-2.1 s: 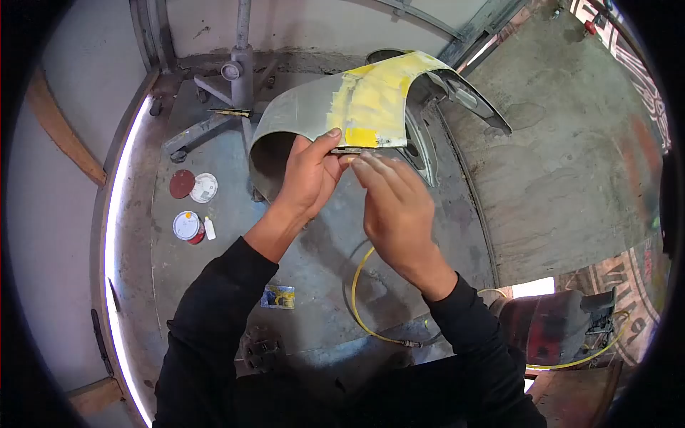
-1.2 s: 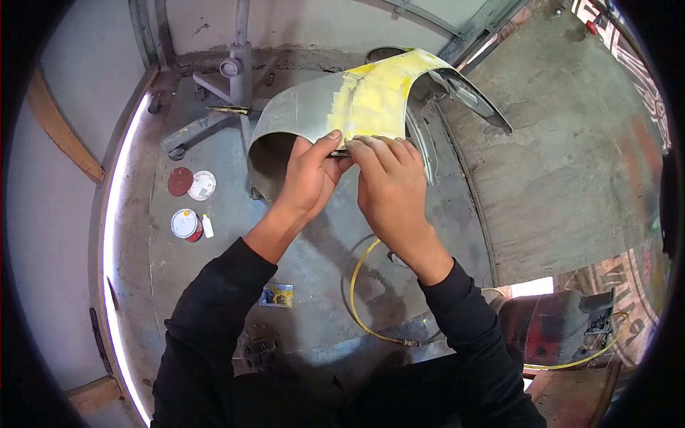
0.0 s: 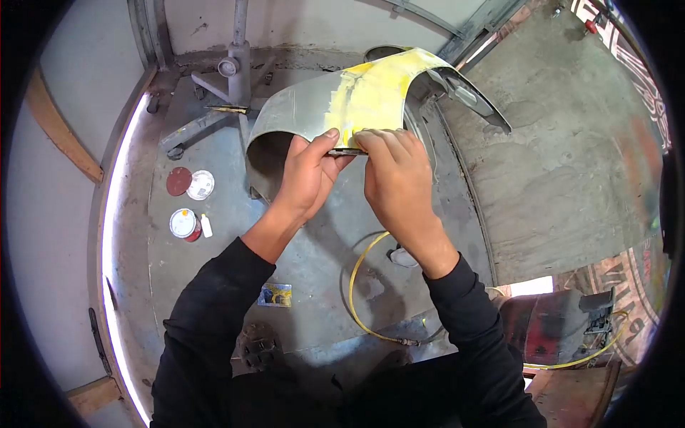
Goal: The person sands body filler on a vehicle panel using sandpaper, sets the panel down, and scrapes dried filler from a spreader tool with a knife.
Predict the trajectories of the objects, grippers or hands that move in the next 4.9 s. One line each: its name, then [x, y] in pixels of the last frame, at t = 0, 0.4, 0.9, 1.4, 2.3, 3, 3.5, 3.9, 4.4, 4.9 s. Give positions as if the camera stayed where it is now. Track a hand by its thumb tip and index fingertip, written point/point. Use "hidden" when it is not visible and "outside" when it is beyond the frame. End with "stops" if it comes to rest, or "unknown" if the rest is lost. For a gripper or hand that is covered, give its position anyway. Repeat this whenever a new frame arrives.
grey vehicle panel with yellow filler: [367, 97] [366, 96] [366, 90] [369, 83] [378, 87] stops
red plastic filler spreader: hidden hidden [370, 135] [356, 131] [376, 139] [393, 144] [406, 148] [389, 136] [369, 139] [393, 147]
right hand: [376, 153]/[364, 134] [379, 181]/[362, 164] [387, 134]/[367, 130] [367, 128]/[355, 132] [380, 135]/[378, 139] [405, 142]/[399, 145] [425, 142]/[415, 147] [400, 129]/[391, 134] [381, 133]/[374, 138] [404, 139]/[398, 145]

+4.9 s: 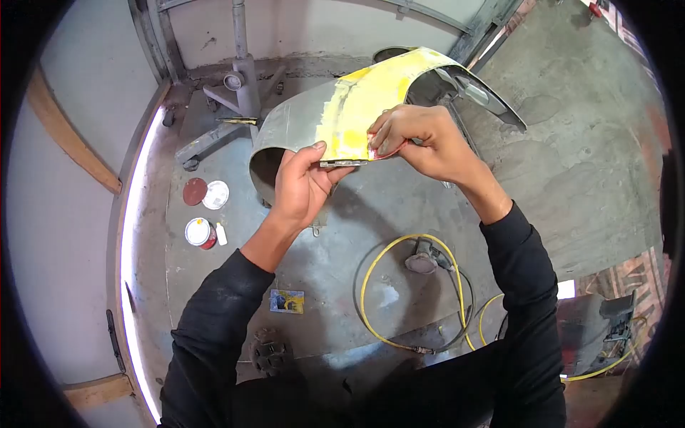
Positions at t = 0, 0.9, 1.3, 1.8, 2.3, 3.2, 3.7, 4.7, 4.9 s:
grey vehicle panel with yellow filler: [370, 96] [371, 85] [371, 85] [372, 101] [380, 102] [419, 103] [403, 116] [369, 112] [362, 114]
red plastic filler spreader: [386, 153] [355, 143] [343, 146] [415, 82] [417, 102] [459, 126] [443, 124] [327, 157] [321, 161]
left hand: [318, 142]/[343, 130] [317, 146]/[340, 131] [319, 146]/[340, 132] [319, 147]/[340, 130] [323, 152]/[339, 135] [357, 177]/[364, 156] [349, 183]/[359, 167] [293, 151]/[322, 142] [293, 152]/[322, 145]
right hand: [399, 144]/[392, 151] [370, 139]/[358, 143] [355, 141]/[344, 144] [417, 88]/[403, 76] [424, 87]/[409, 85] [476, 112]/[464, 103] [459, 111]/[442, 98] [341, 190]/[319, 177] [334, 195]/[311, 180]

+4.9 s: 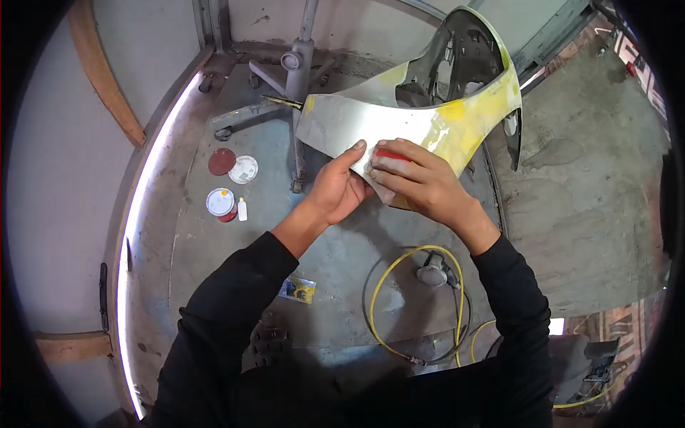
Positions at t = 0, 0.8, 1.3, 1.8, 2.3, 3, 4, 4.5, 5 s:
red plastic filler spreader: [389, 156] [395, 153] [392, 158] [392, 134] [392, 131] [382, 127] [389, 127] [388, 143] [378, 148]
right hand: [391, 190]/[378, 171] [404, 190]/[395, 172] [397, 193]/[395, 180] [411, 169]/[395, 155] [413, 162]/[396, 151] [404, 155]/[385, 142] [406, 155]/[395, 143] [408, 176]/[397, 164] [394, 184]/[384, 169]

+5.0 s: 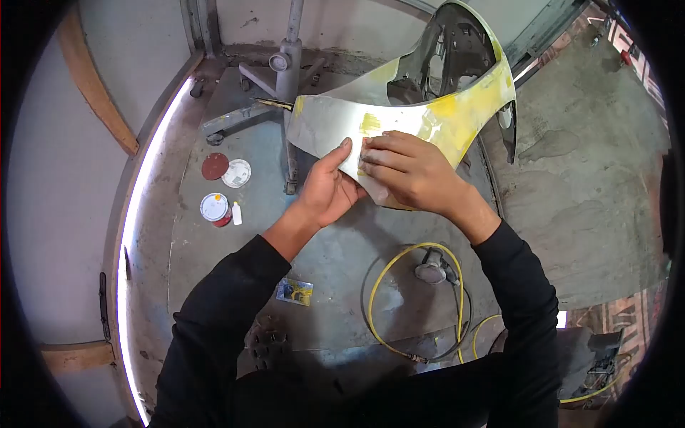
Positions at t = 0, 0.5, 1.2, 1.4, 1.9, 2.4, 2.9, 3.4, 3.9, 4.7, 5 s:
red plastic filler spreader: [367, 147] [387, 152] [382, 164] [394, 164] [363, 157] [389, 173] [427, 149] [396, 157] [410, 158] [403, 147] [396, 150]
right hand: [385, 184]/[374, 169] [402, 188]/[392, 171] [402, 199]/[387, 187] [409, 195]/[400, 184] [374, 199]/[368, 185] [384, 213]/[378, 197] [447, 171]/[434, 156] [414, 178]/[402, 163] [426, 180]/[417, 163] [417, 179]/[406, 160] [411, 181]/[398, 163]

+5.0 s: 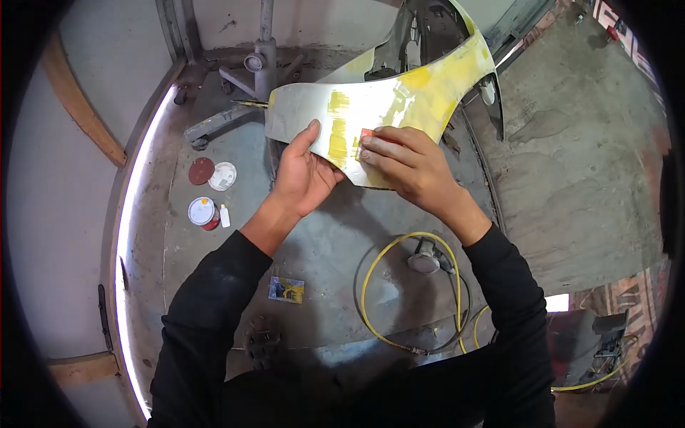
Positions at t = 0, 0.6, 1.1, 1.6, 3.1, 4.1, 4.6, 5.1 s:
grey vehicle panel with yellow filler: [395, 102] [394, 100] [393, 100] [393, 99] [390, 137] [391, 114] stops
red plastic filler spreader: [365, 138] [364, 166] [365, 164] [373, 170] [421, 144] [363, 130] stops
right hand: [385, 169]/[367, 151] [378, 194]/[361, 178] [377, 196]/[363, 178] [385, 199]/[373, 184] [427, 154]/[419, 130] [382, 163]/[365, 146] stops

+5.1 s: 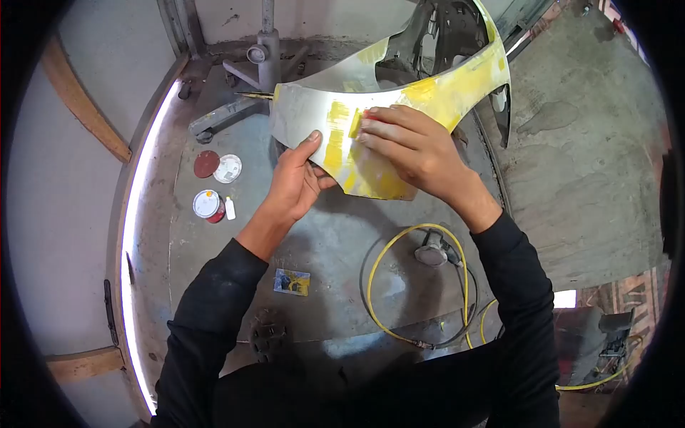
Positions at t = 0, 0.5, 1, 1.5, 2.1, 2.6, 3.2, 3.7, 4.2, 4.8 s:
grey vehicle panel with yellow filler: [397, 98] [392, 100] [397, 102] [400, 91] [401, 94] [399, 98] [391, 110] [389, 125] [415, 138] [395, 140]
red plastic filler spreader: [365, 118] [358, 119] [385, 126] [366, 104] [383, 107] [379, 111] [420, 102] [410, 114] [343, 132] [293, 140]
left hand: [316, 133]/[334, 131] [314, 134]/[334, 131] [314, 135]/[334, 134] [315, 136]/[336, 134] [315, 136]/[336, 134] [315, 135]/[335, 134] [319, 139]/[338, 139] [327, 160]/[339, 153] [321, 209]/[321, 212] [279, 196]/[277, 191]
right hand: [388, 153]/[371, 137] [379, 152]/[363, 137] [403, 157]/[386, 140] [387, 133]/[367, 115] [403, 138]/[386, 120] [399, 145]/[380, 127] [432, 112]/[422, 88] [418, 124]/[408, 99] [352, 139]/[341, 120] [298, 148]/[292, 132]

